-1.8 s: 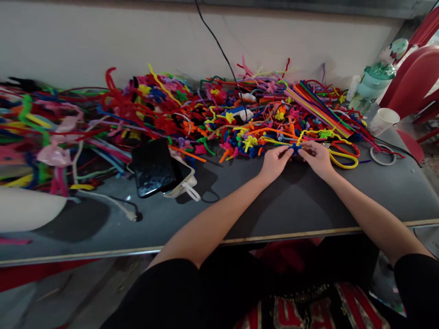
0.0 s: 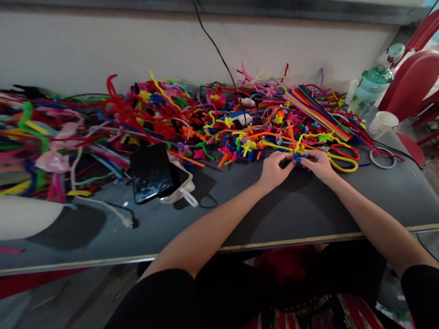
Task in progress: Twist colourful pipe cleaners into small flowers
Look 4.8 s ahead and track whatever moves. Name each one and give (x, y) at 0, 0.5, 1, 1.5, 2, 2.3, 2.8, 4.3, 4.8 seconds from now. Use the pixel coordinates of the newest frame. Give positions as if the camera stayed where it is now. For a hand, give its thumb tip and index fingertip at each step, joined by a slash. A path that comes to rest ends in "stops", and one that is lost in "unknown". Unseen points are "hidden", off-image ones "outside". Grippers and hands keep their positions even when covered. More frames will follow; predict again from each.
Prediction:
blue pipe cleaner flower: (298, 158) (298, 159) (296, 158) (296, 153) (294, 156) (294, 157) (293, 156) (299, 164) (302, 168)
left hand: (295, 161)/(294, 160) (293, 161)/(296, 156) (292, 157)/(294, 156) (294, 158)/(293, 151) (295, 158)/(293, 155) (295, 159)/(293, 156) (292, 153)/(291, 152) (299, 167)/(302, 163) (301, 170)/(303, 166)
right hand: (296, 160)/(299, 163) (300, 153)/(301, 162) (298, 157)/(297, 152) (298, 157)/(296, 157) (297, 158)/(295, 157) (294, 160)/(296, 161) (301, 149)/(295, 157) (309, 156)/(304, 155) (324, 143)/(317, 140)

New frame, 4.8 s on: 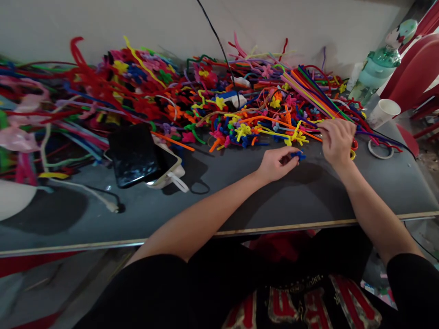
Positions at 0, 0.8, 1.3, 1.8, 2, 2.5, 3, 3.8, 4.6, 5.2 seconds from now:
blue pipe cleaner flower: (299, 155) (292, 142) (286, 143) (281, 152) (282, 151) (280, 139) (283, 133) (283, 188) stops
dark purple pipe cleaner: (384, 139) (357, 146) (352, 147) (360, 155) stops
left hand: (298, 157)/(300, 154) (294, 145)/(293, 144) (285, 147)/(280, 151) (276, 146)/(283, 149) (277, 152)/(286, 149) (280, 141)/(280, 141) (288, 140)/(282, 151) (291, 146)/(293, 138) (292, 149)/(291, 144) (288, 143)/(288, 144)
right hand: (323, 130)/(316, 127) (297, 145)/(292, 141) (316, 137)/(311, 126) (321, 134)/(313, 125) (310, 139)/(302, 125) (300, 146)/(293, 139) (297, 139)/(294, 137) unknown

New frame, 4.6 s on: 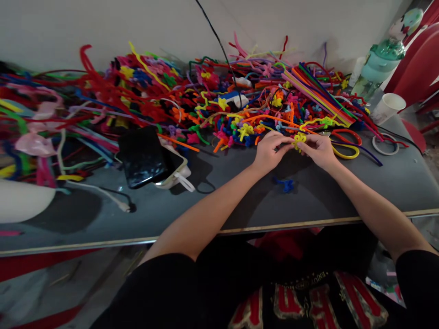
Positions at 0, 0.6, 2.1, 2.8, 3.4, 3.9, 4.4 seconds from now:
yellow pipe cleaner flower: (300, 141) (300, 140) (300, 141) (295, 162) stops
yellow pipe cleaner flower: (246, 131) (246, 131) (272, 117) (298, 143) (303, 167) stops
yellow twisted pipe cleaner flower: hidden hidden hidden hidden (300, 138) (299, 132) (327, 122)
left hand: (295, 145)/(294, 141) (291, 140)/(290, 141) (271, 124)/(268, 121) (298, 148)/(293, 149) (287, 161)/(295, 157) (282, 150)/(278, 154) (285, 142)/(284, 150)
right hand: (294, 143)/(296, 146) (293, 143)/(296, 146) (296, 141)/(298, 145) (301, 144)/(294, 141) (306, 136)/(303, 136) (308, 137)/(306, 136) (332, 117)/(331, 135)

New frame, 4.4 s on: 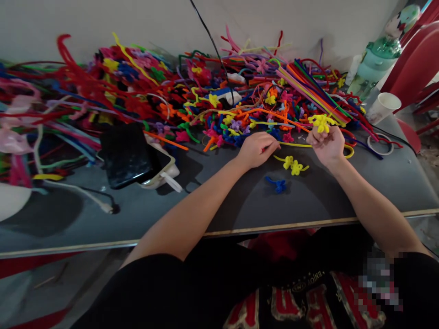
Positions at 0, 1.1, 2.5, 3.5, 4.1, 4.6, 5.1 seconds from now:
yellow twisted pipe cleaner flower: (321, 122) (296, 129) hidden hidden hidden hidden hidden
pink pipe cleaner flower: hidden hidden hidden (297, 138) (289, 134) (290, 136) (289, 140)
straight yellow pipe cleaner: (296, 144) (281, 141) (285, 149) hidden hidden hidden (285, 150)
right hand: (326, 117)/(326, 135) (292, 143)/(287, 146) (290, 142)/(286, 148) (302, 127)/(291, 126) (291, 138)/(293, 131) (291, 135)/(295, 141) (296, 132)/(295, 142)

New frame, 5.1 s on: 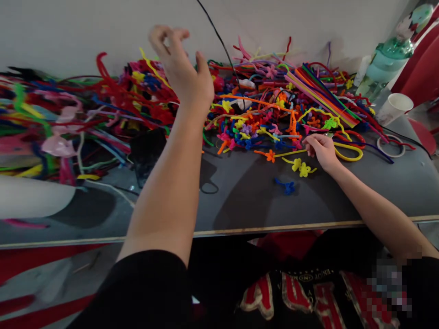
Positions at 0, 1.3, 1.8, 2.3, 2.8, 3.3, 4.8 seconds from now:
yellow pipe cleaner flower: (296, 165) (296, 165) (296, 165) (296, 165) (301, 142) (301, 146) (300, 146)
blue pipe cleaner flower: hidden (265, 127) (274, 145) hidden hidden hidden hidden
straight yellow pipe cleaner: (294, 153) (295, 148) (311, 121) (337, 121) stops
left hand: (230, 53)/(239, 55) (271, 109)/(273, 130) (282, 135)/(275, 146) (283, 149)/(285, 145) (299, 145)/(297, 149) (296, 146)/(297, 144) (297, 147)/(296, 144)
right hand: (304, 134)/(303, 144) (306, 149)/(303, 148) (323, 126)/(320, 126) (302, 147)/(301, 146) (298, 146)/(301, 149) (295, 144)/(301, 153) (298, 144)/(299, 147)

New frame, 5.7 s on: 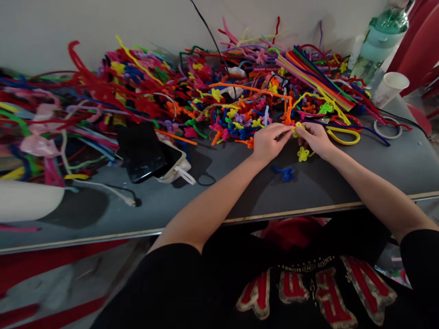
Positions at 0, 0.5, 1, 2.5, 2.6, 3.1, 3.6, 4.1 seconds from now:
yellow pipe cleaner flower: (297, 130) (296, 131) (297, 128) (302, 133) (301, 133) (301, 134) (300, 136) (302, 142)
left hand: (293, 131)/(294, 129) (294, 132)/(296, 130) (291, 128)/(294, 126) (294, 139)/(296, 137) (293, 139)/(296, 137) (293, 141)/(296, 140) (294, 136)/(296, 133) (299, 146)/(296, 143)
right hand: (291, 125)/(294, 134) (289, 130)/(295, 135) (290, 128)/(297, 133) (293, 137)/(303, 141) (293, 138)/(303, 141) (293, 139)/(301, 143) (295, 138)/(298, 143) (296, 143)/(305, 148)

